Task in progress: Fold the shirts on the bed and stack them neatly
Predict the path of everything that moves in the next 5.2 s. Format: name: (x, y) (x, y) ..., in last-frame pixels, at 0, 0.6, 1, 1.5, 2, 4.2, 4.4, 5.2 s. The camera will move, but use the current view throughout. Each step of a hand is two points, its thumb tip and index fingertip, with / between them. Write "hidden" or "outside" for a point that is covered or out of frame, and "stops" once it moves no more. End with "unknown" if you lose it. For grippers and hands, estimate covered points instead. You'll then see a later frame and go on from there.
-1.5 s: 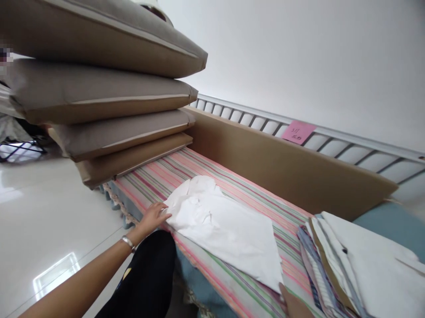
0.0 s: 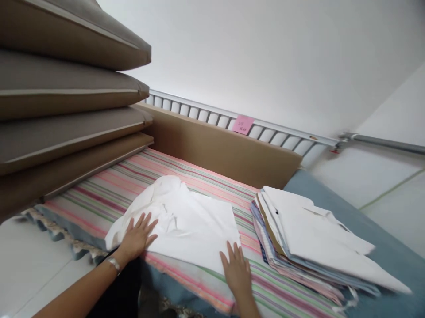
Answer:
white blouse with ties: (185, 224) (187, 229) (187, 229) (186, 224) (184, 232) (189, 239) (181, 231) (153, 212)
left hand: (153, 235)/(157, 222) (155, 202)/(156, 198) (164, 184)/(162, 181) (170, 176)/(168, 176) (156, 194)/(160, 194) (203, 225)/(202, 214) (197, 213)/(197, 206) (132, 213)/(133, 207)
right hand: (221, 256)/(228, 244) (234, 230)/(233, 227) (222, 207)/(221, 199) (218, 200)/(216, 200) (222, 216)/(218, 217) (232, 212)/(232, 215) (218, 197)/(219, 199) (133, 196)/(137, 194)

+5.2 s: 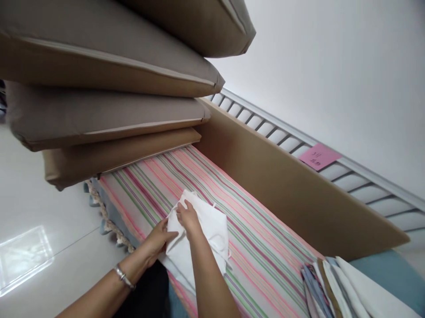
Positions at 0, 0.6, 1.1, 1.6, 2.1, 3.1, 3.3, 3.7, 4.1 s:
white blouse with ties: (203, 238) (193, 256) (188, 247) (199, 245) (231, 271) (220, 290) (227, 289) (272, 277) (238, 305)
left hand: (181, 231)/(177, 217) (189, 241)/(192, 225) (164, 228)/(161, 221) (177, 220)/(179, 219) (218, 226)/(222, 230) (202, 289)/(197, 277) (206, 283)/(206, 263) (249, 230)/(250, 215) (200, 247)/(198, 236)
right hand: (180, 204)/(182, 199) (199, 235)/(202, 224) (205, 217)/(208, 210) (226, 226)/(225, 222) outside (263, 278)/(258, 277) (276, 281)/(274, 284) outside unknown

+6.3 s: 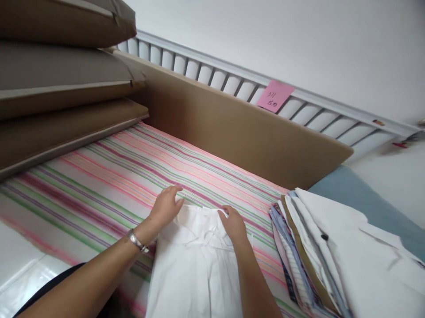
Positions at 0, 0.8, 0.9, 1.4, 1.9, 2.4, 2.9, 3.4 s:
white blouse with ties: (196, 265) (181, 273) (180, 273) (174, 276) (182, 275) (193, 275) stops
left hand: (181, 198)/(182, 191) (156, 207)/(158, 203) (155, 206)/(159, 205) (166, 209)/(168, 207) unknown
right hand: (222, 211)/(223, 207) (178, 227)/(179, 229) (180, 225)/(177, 223) (174, 218)/(177, 214) (183, 217)/(183, 209) (222, 210)/(227, 202) (209, 208)/(215, 201) (224, 271)/(225, 249)

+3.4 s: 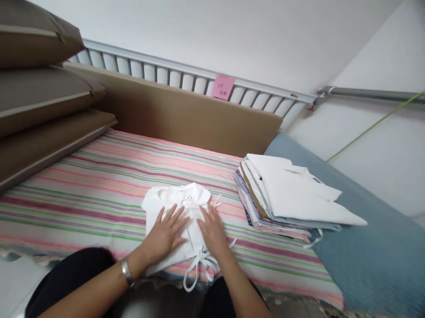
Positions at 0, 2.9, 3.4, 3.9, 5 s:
white blouse with ties: (183, 228) (302, 191) (309, 200) (320, 214) (320, 214)
right hand: (199, 220)/(200, 207) (315, 196)/(323, 203) unknown

